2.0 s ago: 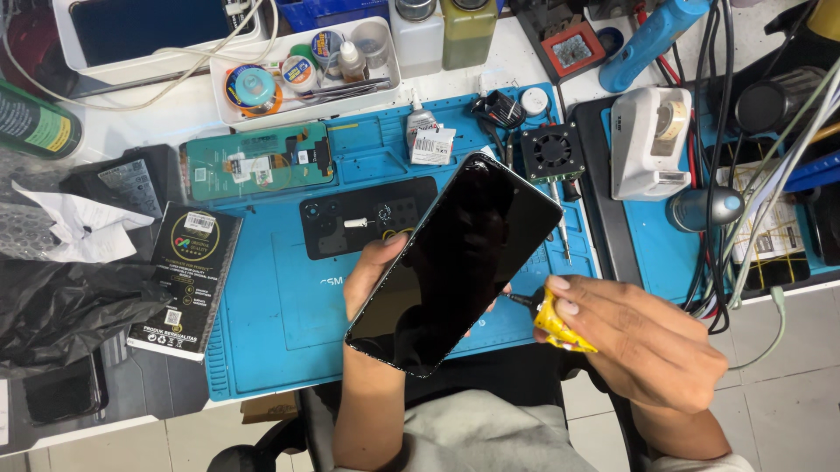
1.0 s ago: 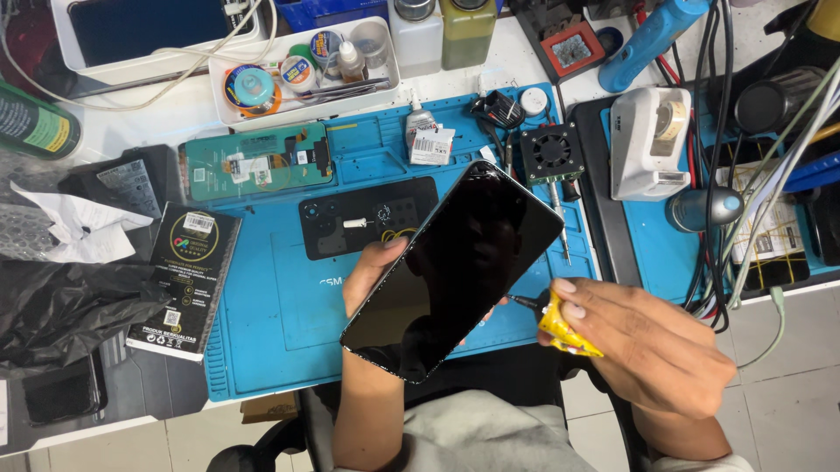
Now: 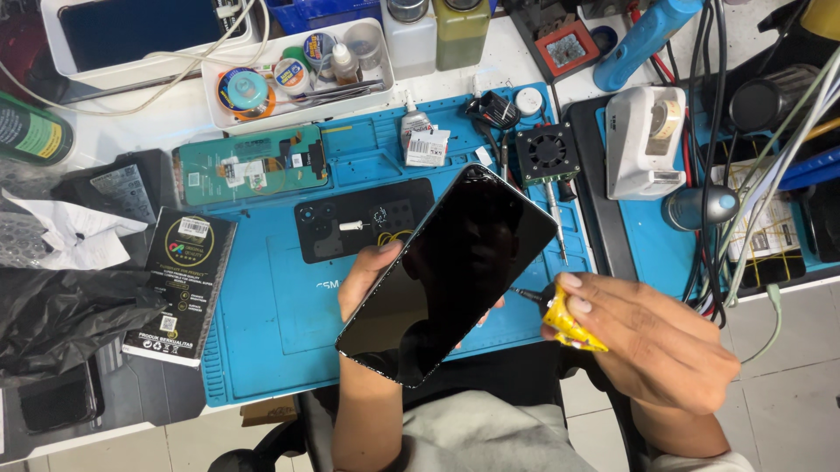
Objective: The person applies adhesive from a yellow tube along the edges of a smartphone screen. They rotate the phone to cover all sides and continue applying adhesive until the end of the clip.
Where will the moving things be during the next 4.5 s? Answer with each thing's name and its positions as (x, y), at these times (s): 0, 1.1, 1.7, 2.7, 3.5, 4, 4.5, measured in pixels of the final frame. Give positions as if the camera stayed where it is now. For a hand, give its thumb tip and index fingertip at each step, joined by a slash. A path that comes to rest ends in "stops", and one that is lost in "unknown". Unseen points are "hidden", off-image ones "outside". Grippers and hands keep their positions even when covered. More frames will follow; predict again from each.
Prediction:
yellow adhesive tube: (566, 321) (575, 320) (577, 318) (603, 302) (602, 303) (607, 305) (614, 302)
left hand: (391, 243)/(476, 228) (392, 244)/(477, 227) (393, 245)/(479, 230) (393, 245)/(480, 235) (393, 247)/(480, 235) (394, 250)/(483, 242) (393, 250)/(484, 246)
right hand: (547, 314)/(579, 285) (562, 312)/(592, 284) (564, 312)/(595, 284) (589, 280)/(618, 269) (586, 289)/(623, 269) (593, 279)/(626, 264) (597, 279)/(635, 268)

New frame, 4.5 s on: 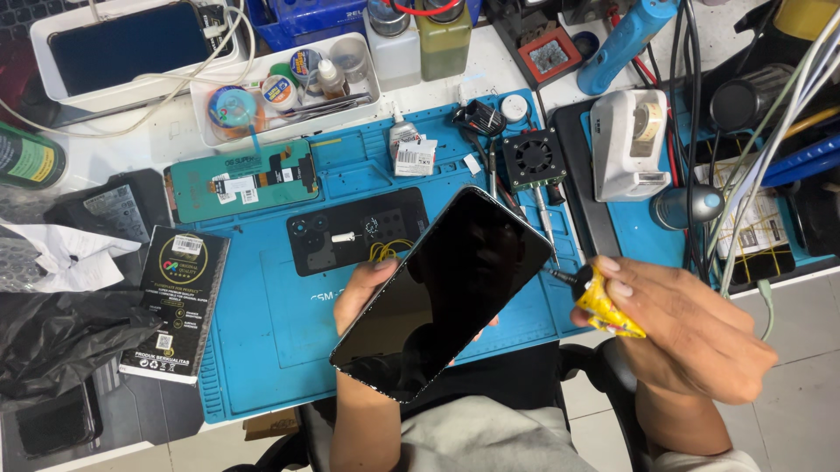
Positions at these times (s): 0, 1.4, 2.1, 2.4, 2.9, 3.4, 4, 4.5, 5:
black-screen smartphone: (442, 294) (442, 297) (464, 292) (478, 311) (482, 323) stops
yellow adhesive tube: (600, 302) (613, 296) (673, 288) (601, 326) (571, 343) (566, 349) (571, 348) (574, 338) (568, 345)
left hand: (385, 260)/(473, 252) (384, 263)/(472, 259) (409, 305)/(458, 272) (428, 355)/(480, 263) (444, 367)/(497, 267) (446, 368)/(500, 273) (445, 368)/(504, 273) stops
right hand: (582, 279)/(617, 267) (597, 277)/(631, 263) (644, 309)/(687, 255) (571, 331)/(619, 299) (541, 336)/(589, 318) (534, 346)/(581, 322) (542, 339)/(587, 323) (545, 332)/(593, 316) (539, 340)/(584, 323)

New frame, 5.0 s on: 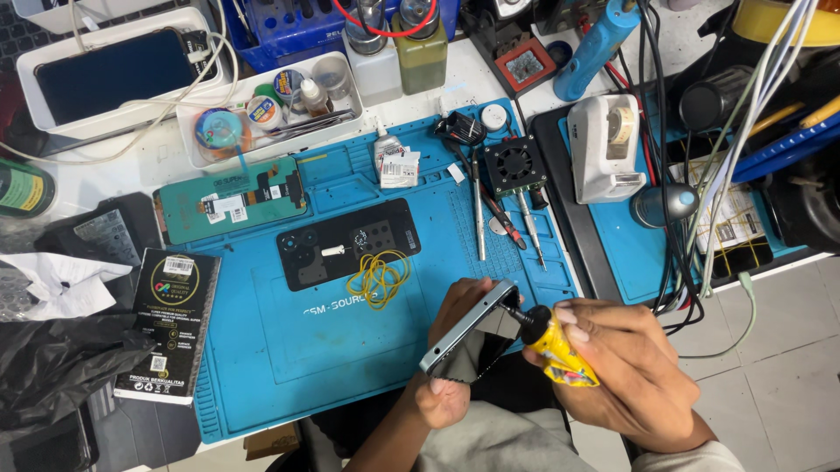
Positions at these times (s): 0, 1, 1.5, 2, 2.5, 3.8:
black-screen smartphone: (471, 334) (470, 335) (466, 335) (405, 302) (359, 327) (342, 369)
yellow adhesive tube: (556, 347) (567, 338) (572, 337) (755, 280) (655, 249) (463, 243)
left hand: (432, 380)/(491, 285) (434, 379)/(488, 285) (430, 379)/(485, 283) (366, 307)/(424, 255) (382, 348)/(357, 296) (354, 401)/(290, 333)
right hand: (529, 345)/(569, 325) (537, 338)/(579, 314) (540, 339)/(583, 320) (759, 323)/(715, 284) (660, 269)/(677, 225) (460, 262)/(464, 222)

